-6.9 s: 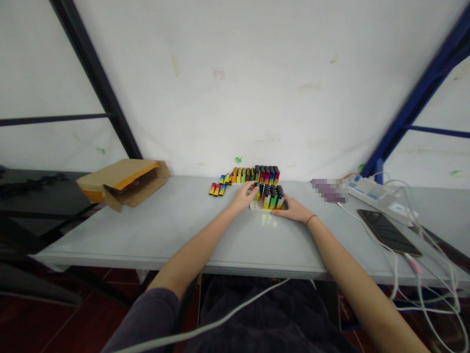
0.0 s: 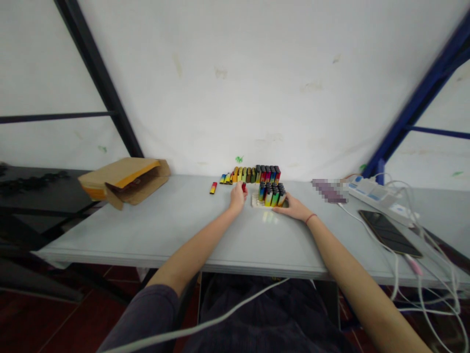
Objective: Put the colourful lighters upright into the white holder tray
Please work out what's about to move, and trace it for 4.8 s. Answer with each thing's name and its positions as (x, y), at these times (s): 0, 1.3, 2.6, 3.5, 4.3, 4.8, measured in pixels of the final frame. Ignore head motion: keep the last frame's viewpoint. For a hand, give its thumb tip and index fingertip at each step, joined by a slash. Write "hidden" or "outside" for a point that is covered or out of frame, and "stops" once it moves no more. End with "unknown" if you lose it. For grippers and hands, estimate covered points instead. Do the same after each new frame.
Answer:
red and yellow lighter: hidden (246, 186) (262, 195) (262, 195) (262, 195) hidden
red and yellow lighter: (214, 187) (214, 187) hidden (236, 184) (229, 184) (261, 195)

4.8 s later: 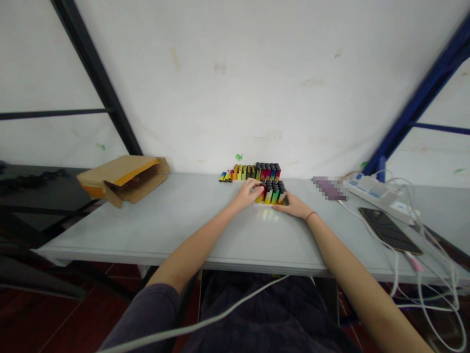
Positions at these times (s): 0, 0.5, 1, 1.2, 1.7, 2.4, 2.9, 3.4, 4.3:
blue and yellow lighter: (222, 176) (222, 176) hidden hidden hidden (213, 178) (215, 185) stops
red and yellow lighter: (231, 175) (231, 175) (231, 175) hidden hidden hidden (230, 189) stops
left hand: (263, 186)/(262, 186) (264, 193)/(265, 188) (228, 179)/(229, 172) (230, 179)/(230, 172) (233, 182)/(231, 175) (229, 186)/(232, 181) (235, 200)/(238, 189) (234, 195)/(235, 187) (215, 187)/(213, 186)

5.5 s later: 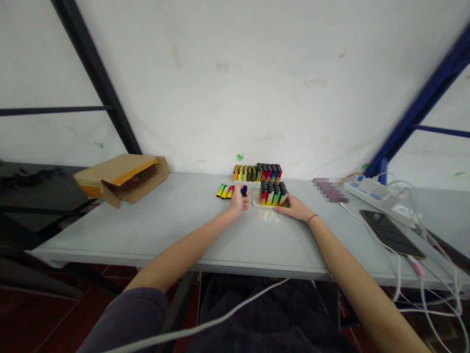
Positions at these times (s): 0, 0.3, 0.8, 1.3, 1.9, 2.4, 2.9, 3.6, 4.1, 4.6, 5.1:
blue and yellow lighter: (244, 191) (241, 191) (239, 191) (255, 181) (257, 187) (257, 188) (257, 188) (257, 188) (257, 188) (257, 188) hidden
green and yellow lighter: hidden hidden hidden hidden hidden (243, 192) (242, 189) (241, 185) (239, 185) (253, 185) (256, 191)
left hand: (242, 184)/(245, 193) (239, 185)/(242, 193) (237, 184)/(241, 192) (254, 178)/(256, 178) (253, 183)/(255, 180) (244, 194)/(242, 193) unknown

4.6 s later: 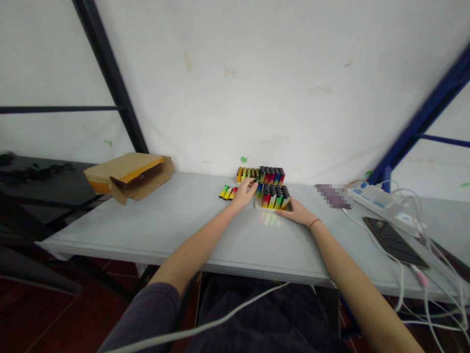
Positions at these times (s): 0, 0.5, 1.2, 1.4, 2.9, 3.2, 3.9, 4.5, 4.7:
red and yellow lighter: (233, 193) (233, 193) (233, 193) (235, 194) (240, 188) (240, 187) (246, 189) (259, 194) (259, 194)
left hand: (256, 183)/(256, 182) (259, 190)/(261, 187) (237, 179)/(237, 179) (238, 189)/(235, 190) (236, 180)/(241, 189) (237, 179)/(242, 188) (246, 179)/(247, 183) (259, 188)/(262, 187) (260, 190)/(261, 186)

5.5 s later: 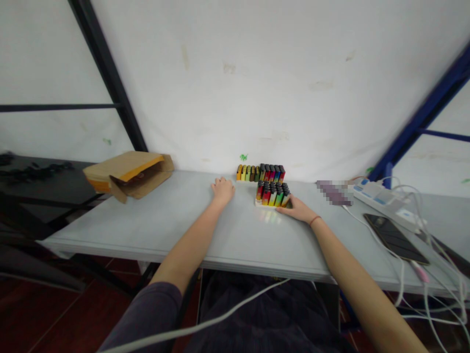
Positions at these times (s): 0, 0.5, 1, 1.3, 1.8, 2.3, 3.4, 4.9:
white and yellow lighter: (238, 191) (244, 191) (243, 191) (247, 193) (245, 191) (245, 189) (244, 186) (258, 193)
left hand: (233, 187)/(232, 188) (249, 192)/(246, 191) (246, 179)/(244, 182) (252, 181)/(248, 182) (247, 174)/(251, 182) (244, 173)/(249, 184) (240, 178)/(245, 188) (262, 193)/(263, 186)

